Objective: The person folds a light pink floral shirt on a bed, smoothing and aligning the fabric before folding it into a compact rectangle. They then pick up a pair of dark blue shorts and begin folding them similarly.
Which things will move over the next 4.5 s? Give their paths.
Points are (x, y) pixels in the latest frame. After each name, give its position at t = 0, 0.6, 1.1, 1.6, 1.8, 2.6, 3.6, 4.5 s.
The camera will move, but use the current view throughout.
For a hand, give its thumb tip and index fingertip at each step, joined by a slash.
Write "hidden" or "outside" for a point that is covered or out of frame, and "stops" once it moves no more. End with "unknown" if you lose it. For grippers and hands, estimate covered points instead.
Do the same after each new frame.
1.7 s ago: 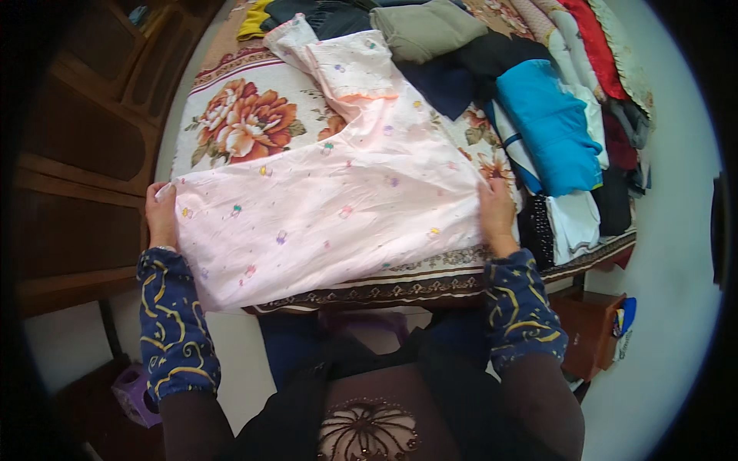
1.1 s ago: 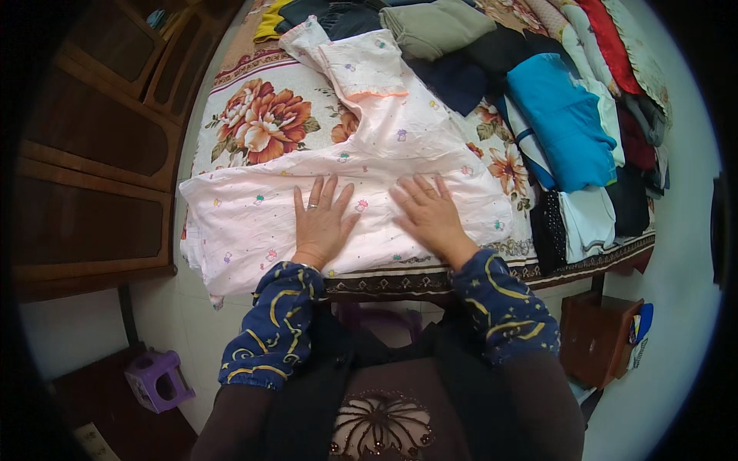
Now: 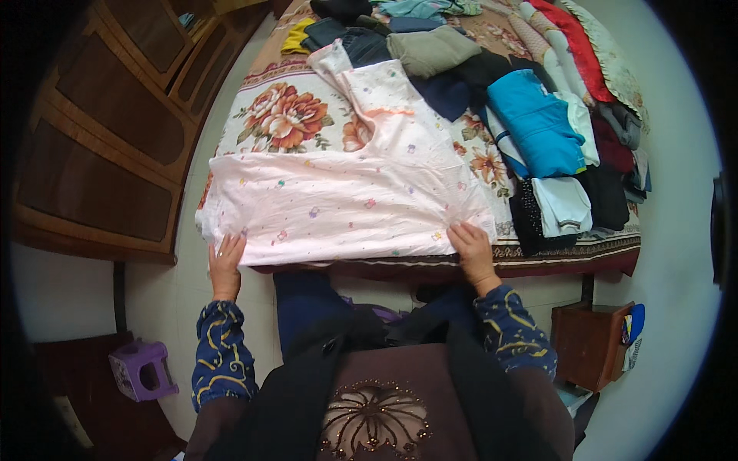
light pink floral shirt: (363, 188) (367, 185) (365, 184) (376, 182) (384, 185) (377, 177) (357, 184) (358, 193)
left hand: (233, 256)/(244, 239) (348, 226)/(344, 199) (295, 204)/(284, 182) (369, 210)/(369, 188) (349, 199)/(346, 175) (386, 118)/(388, 101) (213, 177)/(219, 172) (318, 152)/(320, 140)
right hand: (461, 241)/(451, 229) (425, 225)/(433, 199) (456, 214)/(473, 192) (383, 211)/(392, 185) (441, 202)/(461, 184) (430, 141)/(445, 135) (457, 175)/(459, 177) (439, 194)/(438, 180)

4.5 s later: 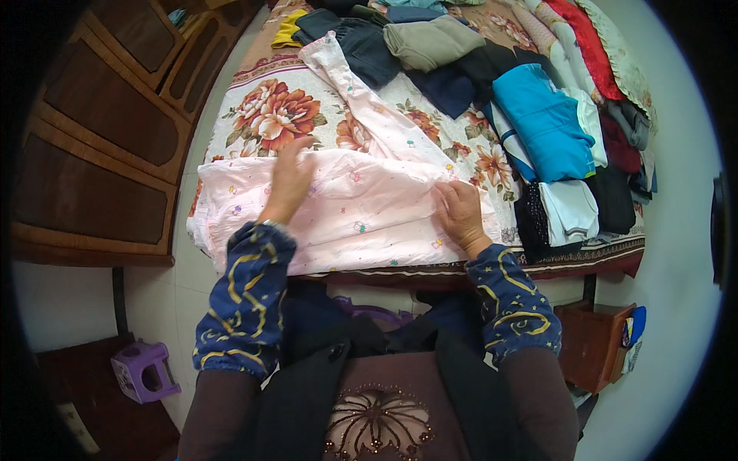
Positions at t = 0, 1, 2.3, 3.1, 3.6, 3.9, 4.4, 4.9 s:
light pink floral shirt: (352, 202) (361, 205) (319, 204) (354, 194) (345, 192) (341, 190) stops
left hand: (307, 157)/(309, 144) (367, 172)/(361, 165) (239, 208)/(235, 199) (352, 197)/(347, 169) (402, 220)/(412, 193) stops
right hand: (440, 201)/(439, 186) (433, 211)/(432, 195) (398, 192)/(393, 166) (415, 133)/(420, 125) (408, 110)/(396, 113) (383, 98)/(377, 104) (399, 92)/(407, 92) (410, 63)/(401, 62)

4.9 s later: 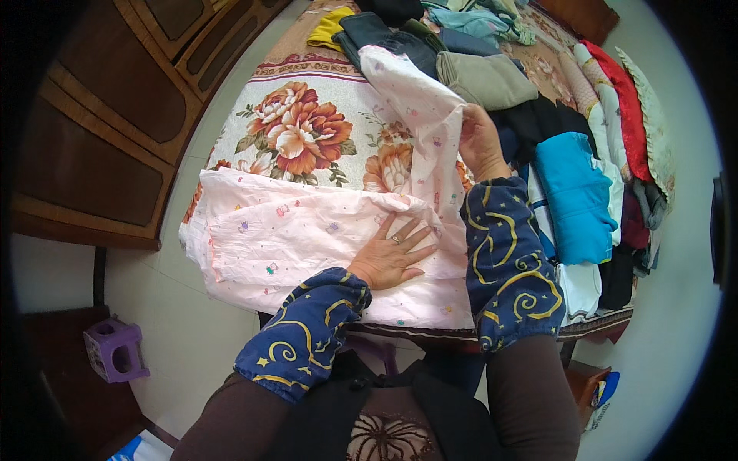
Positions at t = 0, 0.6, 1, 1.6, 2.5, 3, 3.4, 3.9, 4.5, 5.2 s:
light pink floral shirt: (357, 227) (368, 229) (367, 230) (373, 239) (390, 243) (396, 243) (402, 246) (397, 241) (386, 237) (401, 243)
left hand: (421, 273)/(437, 248) (419, 270)/(435, 245) (418, 269)/(434, 244) (422, 276)/(437, 250) (443, 253)/(449, 250) (462, 261)/(470, 255) (448, 276)/(463, 275) (460, 267)/(474, 263) (437, 246)/(451, 225) (414, 190)/(417, 186)
right hand: (467, 107)/(457, 103) (496, 87)/(481, 79) (467, 215)/(474, 208) (487, 220)/(494, 218) (501, 241)/(504, 240) (497, 248)/(506, 241) (487, 283)/(495, 279) (502, 265)/(502, 269) (489, 258)/(493, 249) (491, 250)/(494, 242)

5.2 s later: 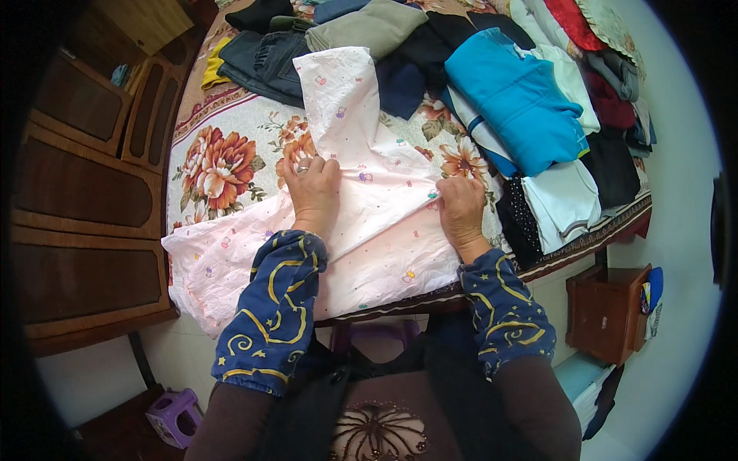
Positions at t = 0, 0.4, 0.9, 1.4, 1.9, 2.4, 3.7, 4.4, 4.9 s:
light pink floral shirt: (340, 228) (310, 230) (307, 228) (306, 246) (288, 254) (292, 263) (293, 253) (324, 244) (319, 254)
left hand: (334, 173)/(334, 167) (375, 224)/(373, 192) (376, 221)/(365, 185) (302, 247)/(301, 236) (234, 267)/(252, 255) (204, 259)/(207, 243) (205, 284)/(203, 277) (305, 166)/(294, 159) (318, 221)/(315, 218)
right hand: (442, 196)/(439, 187) (452, 192)/(449, 173) (364, 69)/(378, 69) (298, 263)/(286, 249) (383, 250)/(371, 234) (369, 229)/(365, 193) (411, 210)/(389, 197) (404, 217)/(390, 204) (381, 193)/(378, 178)

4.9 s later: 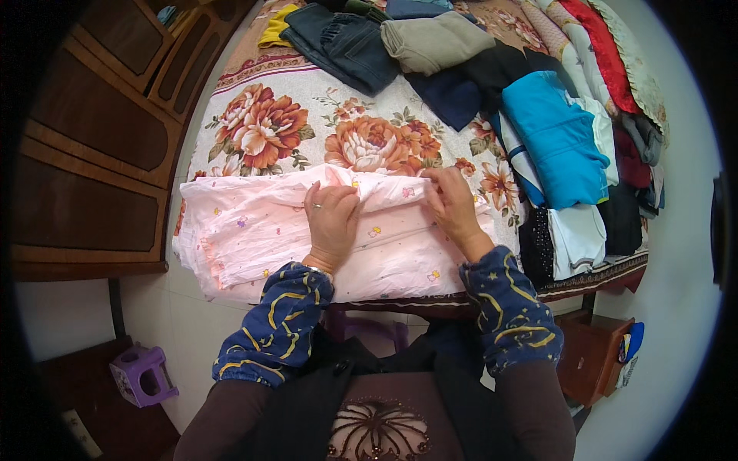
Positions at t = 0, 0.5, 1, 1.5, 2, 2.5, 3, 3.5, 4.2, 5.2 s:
light pink floral shirt: (352, 236) (341, 238) (349, 233) (339, 236) (343, 240) (348, 234) (353, 232) (343, 228) (332, 229) (354, 210)
left hand: (358, 204)/(357, 200) (364, 204)/(366, 189) (355, 147)/(354, 130) (349, 185)/(350, 171) (361, 198)/(357, 189) (367, 158)/(370, 161) (365, 152)/(368, 136) (340, 222)/(341, 198) (288, 237)/(267, 205) (324, 251)/(319, 220)
right hand: (424, 191)/(424, 177) (406, 179)/(408, 173) (400, 186)/(408, 166) (392, 193)/(391, 172) (384, 207)/(378, 196) (388, 190)/(391, 166) (385, 213)/(382, 188) (388, 217)/(386, 192) (309, 217)/(306, 185) (468, 230)/(491, 210)

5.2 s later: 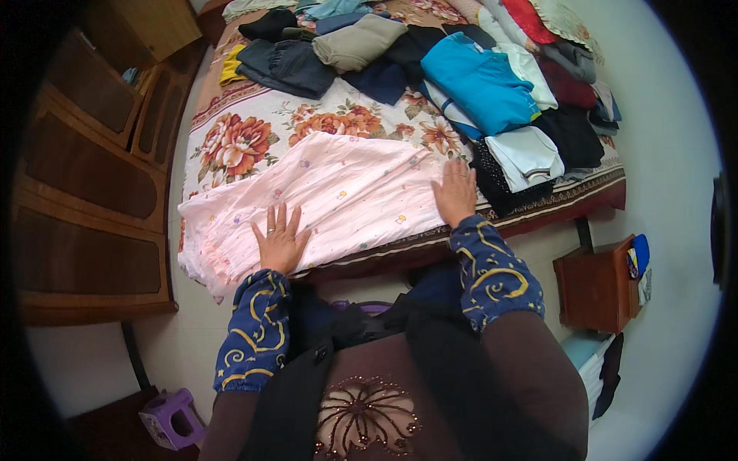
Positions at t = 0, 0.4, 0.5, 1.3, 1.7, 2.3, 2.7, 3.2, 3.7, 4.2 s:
light pink floral shirt: (329, 202) (309, 203) (309, 203) (309, 203) (304, 209) (306, 207) (302, 206) (302, 202) (297, 217) (306, 213)
left hand: (307, 233)/(296, 209) (307, 235)/(293, 212) (304, 238)/(290, 216) (253, 234)/(238, 218) (216, 237)/(204, 241) (203, 229)/(201, 233) (205, 215)/(190, 208) (195, 193)/(189, 186) (236, 219)/(223, 206) (220, 243)/(210, 229)
right hand: (426, 183)/(441, 161) (354, 239)/(349, 208) (361, 237)/(358, 206) (385, 227)/(381, 197) (382, 220)/(379, 197) (331, 225)/(318, 210) (308, 233)/(293, 216) (292, 238)/(277, 214) (284, 245)/(270, 217) (333, 216)/(324, 191)

